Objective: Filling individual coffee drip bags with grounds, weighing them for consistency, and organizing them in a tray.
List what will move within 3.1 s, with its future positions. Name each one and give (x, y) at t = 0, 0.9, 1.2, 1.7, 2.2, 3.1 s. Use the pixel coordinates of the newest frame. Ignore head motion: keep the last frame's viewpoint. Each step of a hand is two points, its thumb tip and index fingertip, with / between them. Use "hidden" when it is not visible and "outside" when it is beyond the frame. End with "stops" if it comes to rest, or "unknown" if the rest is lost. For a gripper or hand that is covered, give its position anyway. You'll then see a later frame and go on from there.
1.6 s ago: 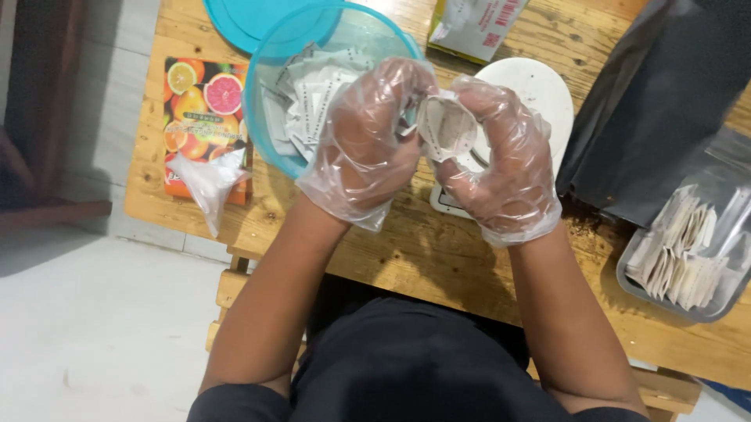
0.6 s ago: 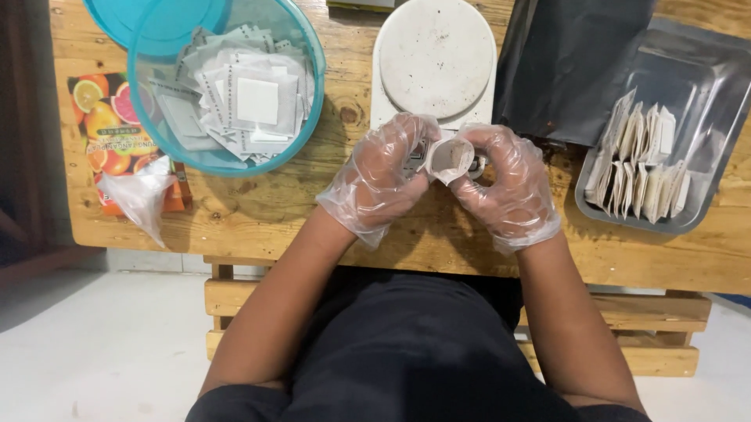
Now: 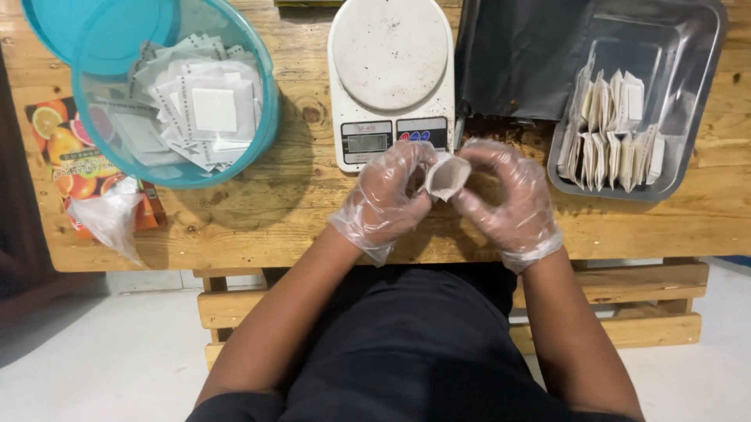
white paper drip coffee bag: (446, 177) (450, 203) (448, 199) (443, 196) (450, 189) (475, 115)
left hand: (422, 186)/(434, 164) (429, 207)/(439, 181) (435, 206)/(445, 177) (438, 206)/(445, 175) (448, 189)/(452, 167) (452, 130)/(463, 84)
right hand: (456, 184)/(461, 150) (469, 141)/(481, 143) (470, 144)/(476, 142) (462, 140)/(475, 138) (468, 139)/(476, 135) (497, 125)/(503, 126)

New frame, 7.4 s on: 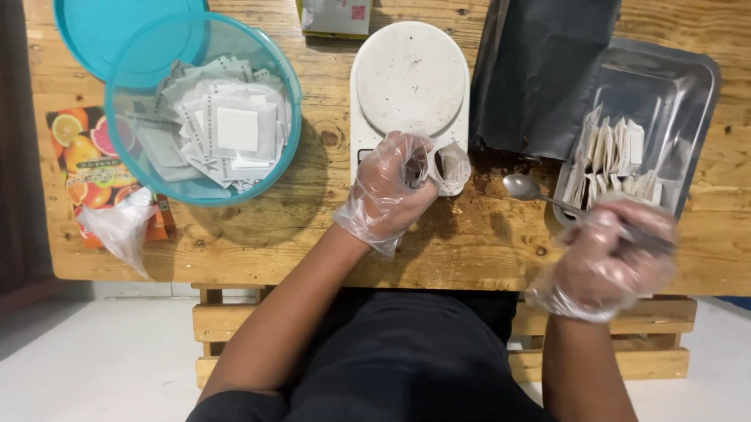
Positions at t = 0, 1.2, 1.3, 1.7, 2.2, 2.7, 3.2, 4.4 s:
white paper drip coffee bag: (449, 168) (485, 159) (489, 155) (491, 149) (488, 147) (489, 155) (471, 171) (435, 136)
metal spoon: (566, 206) hidden hidden hidden hidden hidden (511, 177) (491, 185)
left hand: (396, 134)/(416, 185) (460, 159)/(466, 148) (462, 159)/(471, 147) (465, 155)/(475, 142) (471, 150)/(473, 137) (466, 162)/(476, 139) (447, 178)/(460, 153) (415, 153)/(410, 134)
right hand: (619, 214)/(603, 208) (522, 157)/(527, 160) (520, 154)/(525, 158) (518, 150)/(519, 153) (500, 149)/(502, 146) (510, 154)/(506, 153) (531, 206)/(524, 204) (536, 225)/(530, 228)

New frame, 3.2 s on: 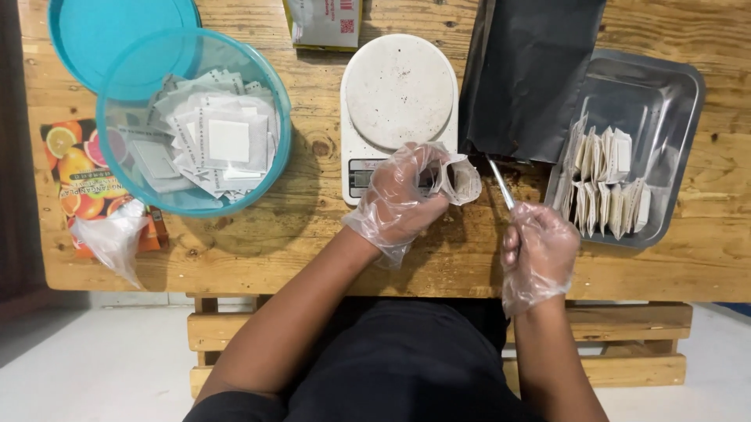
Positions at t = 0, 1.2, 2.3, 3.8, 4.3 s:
white paper drip coffee bag: (460, 181) (423, 147) (427, 153) (425, 155) (432, 161)
metal spoon: (502, 185) (483, 193) (463, 131) (466, 182) (466, 182)
left hand: (437, 188)/(449, 163) (405, 163)/(400, 145) (405, 163)/(411, 146) (398, 164)/(417, 143) (429, 177)/(451, 137)
right hand: (523, 214)/(515, 212) (524, 234)/(518, 238) (506, 87)/(485, 93) (470, 170)/(474, 155) (422, 169)/(441, 134)

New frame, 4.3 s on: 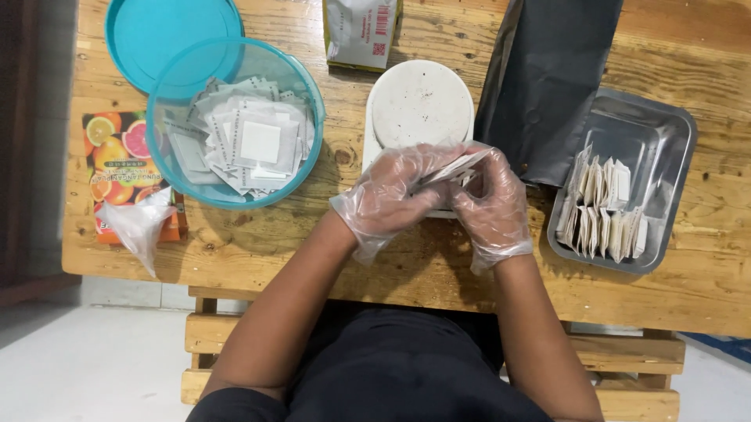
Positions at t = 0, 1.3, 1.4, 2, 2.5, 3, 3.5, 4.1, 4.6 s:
white paper drip coffee bag: (455, 169) (419, 112) (418, 111) (418, 111) (418, 111) (418, 111) (416, 109) (433, 107) (424, 107)
left hand: (456, 180)/(476, 147) (395, 103)/(390, 89) (392, 102)/(389, 90) (389, 124)/(381, 112) (387, 122)/(381, 111) (391, 121)/(384, 109) (406, 120)/(394, 91) (412, 126)/(408, 120) (385, 109)/(390, 113)
right hand: (441, 179)/(461, 149) (447, 113)/(447, 100) (452, 112)/(453, 98) (473, 127)/(480, 115) (467, 125)/(472, 113) (465, 121)/(467, 109) (428, 125)/(437, 120) (445, 116)/(451, 111) (442, 113)/(446, 110)

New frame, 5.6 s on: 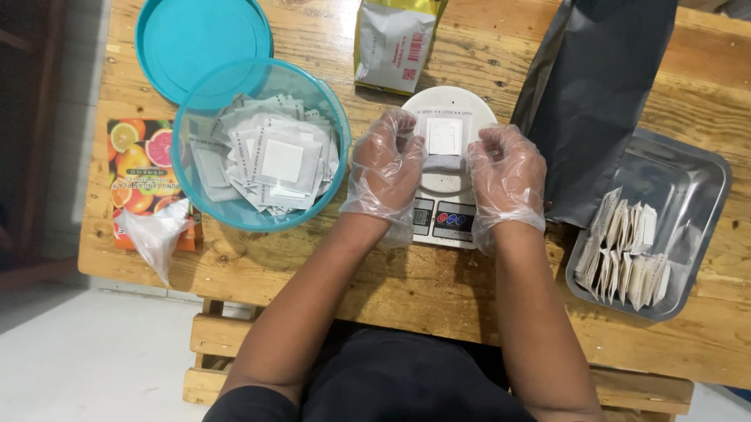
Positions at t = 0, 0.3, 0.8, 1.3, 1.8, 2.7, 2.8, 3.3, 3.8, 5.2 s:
white paper drip coffee bag: (444, 138) (444, 138) (444, 138) (442, 139) (458, 149) (547, 176) (570, 183) (668, 239) (720, 245) (673, 243)
left hand: (418, 140)/(413, 126) (417, 141)/(411, 127) (415, 143)/(410, 128) (427, 145)/(416, 119) (440, 142)/(439, 139) (529, 159)/(530, 157) (557, 166)/(557, 163) (659, 221)/(658, 217) (711, 222)/(708, 214) (676, 222)/(658, 220)
right hand: (474, 152)/(478, 139) (475, 152)/(479, 140) (477, 145)/(480, 138) (457, 147)/(469, 135) (469, 152)/(474, 141) (553, 176)/(561, 165) (575, 185)/(584, 176) (671, 242)/(681, 239) (731, 251)/(742, 248) (676, 259)/(674, 252)

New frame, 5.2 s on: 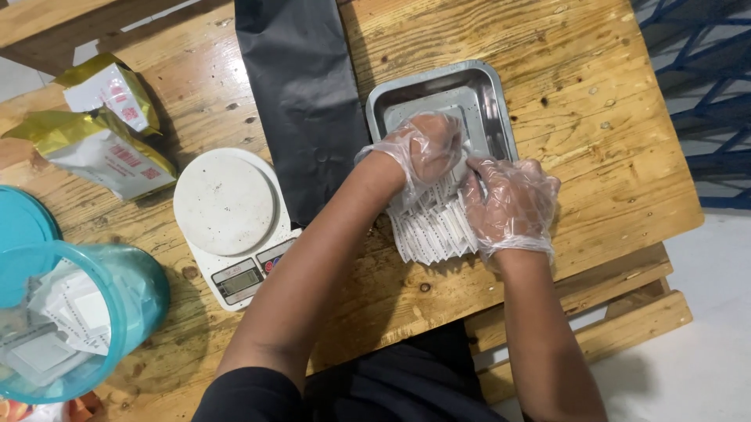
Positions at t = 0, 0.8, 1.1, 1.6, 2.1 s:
left hand: (456, 147)/(452, 149) (453, 167)/(449, 158) (457, 165)/(452, 159) (424, 190)/(419, 176) (284, 244)/(279, 231)
right hand: (475, 181)/(479, 171) (482, 184)/(484, 176) (483, 176)/(484, 164) (448, 186)/(448, 173) (304, 223)/(302, 209)

